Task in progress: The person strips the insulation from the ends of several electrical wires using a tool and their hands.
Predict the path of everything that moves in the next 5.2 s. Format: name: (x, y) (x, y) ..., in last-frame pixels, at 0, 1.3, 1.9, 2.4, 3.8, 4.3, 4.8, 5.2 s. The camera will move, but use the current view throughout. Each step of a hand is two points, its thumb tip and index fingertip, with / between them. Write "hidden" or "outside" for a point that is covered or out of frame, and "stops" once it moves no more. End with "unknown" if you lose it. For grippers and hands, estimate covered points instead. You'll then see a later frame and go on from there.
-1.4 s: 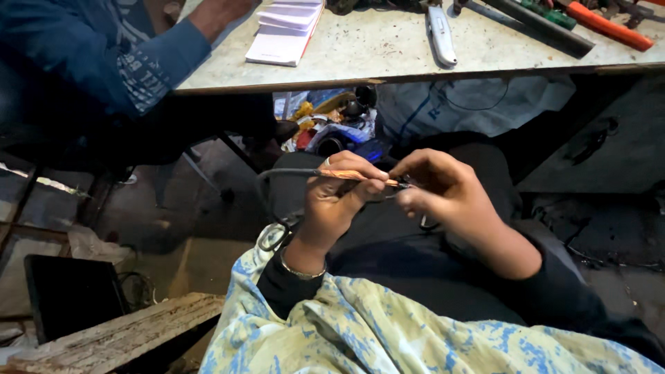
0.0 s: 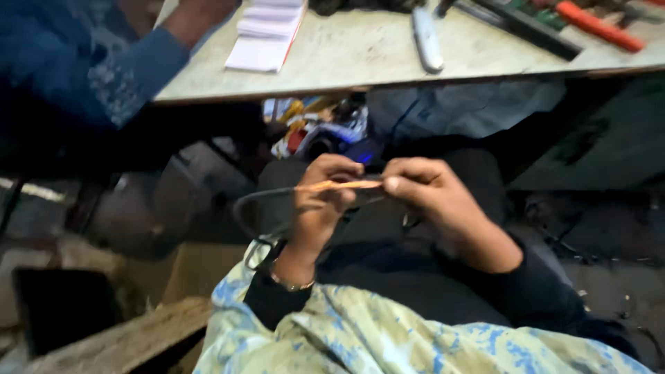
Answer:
dark cable with exposed copper section: (353, 185) (347, 152) (340, 158) (327, 166) (337, 138) (330, 142) (335, 197) (352, 201)
left hand: (360, 197)/(357, 175) (364, 176)/(358, 176) (355, 178)/(337, 156) (347, 177)/(343, 173) (366, 162)/(361, 155) (364, 172)/(353, 128) (282, 151)/(304, 156) (315, 158)/(341, 149)
right hand: (391, 183)/(387, 192) (378, 172)/(373, 189) (379, 175)/(378, 178) (374, 191)/(367, 188) (380, 186)/(373, 183) (378, 193)/(372, 188) (376, 209)/(354, 188) (385, 234)/(367, 212)

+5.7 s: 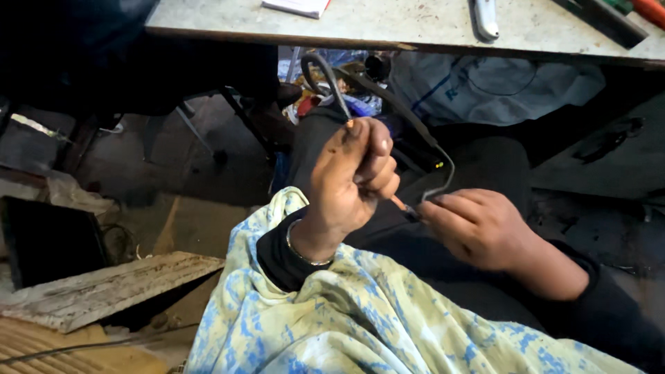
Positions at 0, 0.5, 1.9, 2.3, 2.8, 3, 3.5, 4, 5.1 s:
dark cable with exposed copper section: (393, 197) (401, 190) (320, 188) (237, 242) (263, 131) (271, 141) (364, 133) (369, 143) (373, 127)
left hand: (350, 123)/(376, 148) (334, 129)/(364, 145) (314, 188)/(333, 240) (188, 141)/(226, 186) (218, 103)/(270, 107) (225, 109)/(273, 113) (340, 108)/(365, 84) (398, 169)/(432, 154) (405, 145)/(450, 145)
right hand: (434, 226)/(424, 204) (426, 233)/(428, 174) (451, 282)/(428, 249) (539, 249)/(535, 224) (500, 173)/(506, 119) (501, 155)/(503, 117) (479, 139)/(467, 122) (433, 200)/(424, 192) outside

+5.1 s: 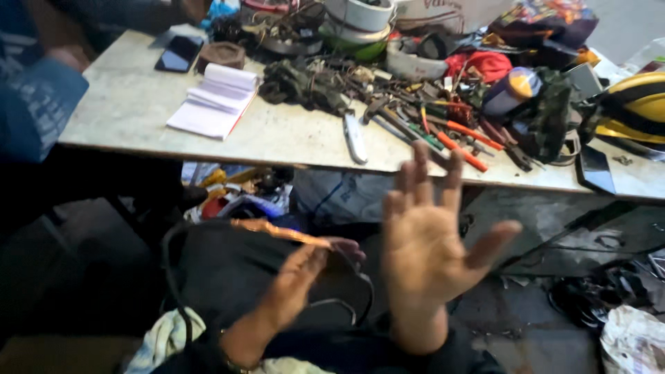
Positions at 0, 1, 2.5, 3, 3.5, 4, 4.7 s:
dark cable with exposed copper section: (296, 236) (293, 199) (257, 270) (205, 227) (244, 235) (218, 244) (291, 173)
left hand: (324, 249)/(354, 245) (322, 240)/(341, 235) (161, 201)/(198, 238) (218, 215)/(251, 228) (239, 219)/(263, 249) (210, 225)/(235, 261) (307, 231)/(306, 204)
right hand: (514, 260)/(464, 178) (370, 245)/(398, 188) (297, 290)/(294, 291) (301, 266)/(299, 258) (303, 261)/(314, 259) (295, 273)/(301, 277) (347, 232)/(341, 243)

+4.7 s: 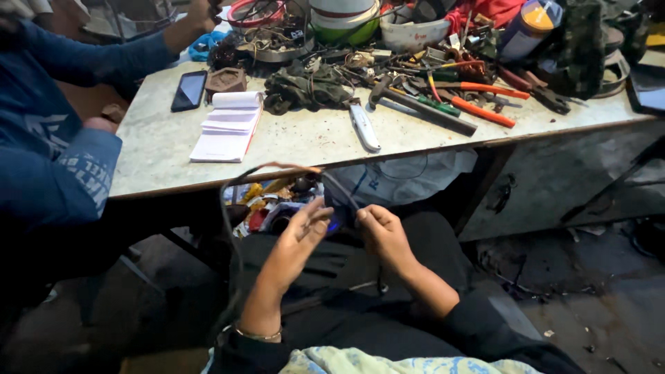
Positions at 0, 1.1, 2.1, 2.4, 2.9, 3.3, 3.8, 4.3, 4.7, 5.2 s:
dark cable with exposed copper section: (296, 167) (312, 150) (315, 142) (315, 143) (323, 148) (323, 136) (310, 134) (325, 150) stops
silver utility knife: (364, 127) (364, 127) (364, 127) (353, 141) (437, 114) (351, 151) (353, 146) (373, 139) (366, 132) (371, 136)
left hand: (317, 222)/(315, 195) (283, 99)/(305, 114) (277, 111)/(283, 110) (276, 113)/(279, 112) (286, 113)/(289, 113) (294, 100)/(299, 103) (293, 105)/(298, 125) (322, 126)/(309, 118) (324, 125)/(314, 133) (314, 124)/(306, 124)
right hand: (361, 214)/(358, 226) (332, 201)/(330, 208) (365, 142)/(358, 133) (360, 137)/(337, 140) (413, 117)/(414, 125) (338, 148)/(338, 144) (343, 141)/(342, 147) (356, 137)/(358, 143) (348, 130)/(351, 124) (349, 141)/(346, 124)

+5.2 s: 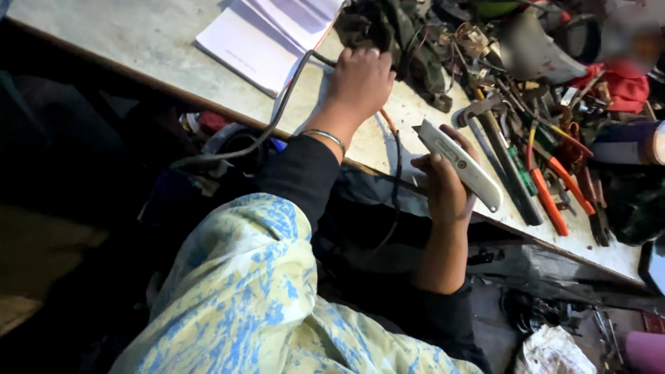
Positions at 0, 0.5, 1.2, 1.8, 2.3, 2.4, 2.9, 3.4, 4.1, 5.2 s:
dark cable with exposed copper section: (387, 118) (385, 121) (387, 126) (389, 126) (396, 132) (397, 134) (401, 130) stops
silver utility knife: (459, 165) (440, 166) (438, 167) (439, 161) (448, 160) (455, 163) (452, 158) (452, 161) (454, 164) (456, 166)
left hand: (392, 75)/(382, 65) (383, 71)/(387, 60) (416, 98)/(387, 52) (405, 93)/(388, 52) (411, 86)/(396, 47) (410, 86)/(394, 47) (421, 83)/(400, 40) (420, 85)/(399, 42) (422, 89)/(398, 42) (419, 86)/(394, 41)
right hand: (437, 158)/(445, 128) (416, 160)/(425, 134) (405, 154)/(417, 136) (397, 142)/(406, 127) (400, 143)/(409, 124) (404, 145)/(412, 125) (403, 139)/(412, 125) (405, 140)/(412, 125) stops

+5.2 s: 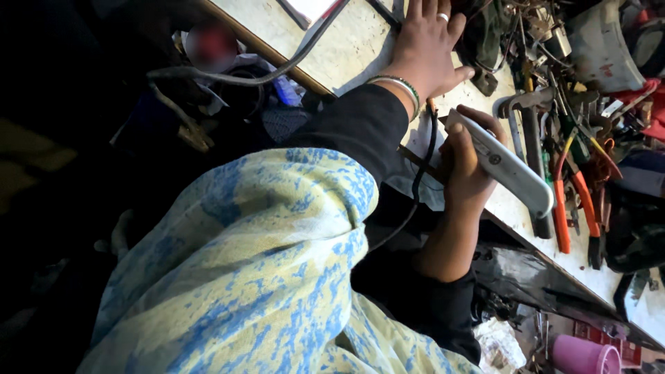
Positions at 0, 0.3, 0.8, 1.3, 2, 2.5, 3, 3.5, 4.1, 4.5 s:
silver utility knife: (500, 162) (498, 154) (497, 156) (494, 161) (495, 171) (511, 168) (495, 149) (492, 154) (486, 163) (483, 168)
right hand: (457, 126)/(464, 111) (452, 119)/(460, 107) (451, 124)/(460, 111) (452, 128)/(461, 115) (455, 135)/(466, 122) (464, 133)/(463, 119) (450, 114)/(458, 101) (446, 122)/(452, 111) (443, 131)/(455, 115) (441, 133)/(454, 119)

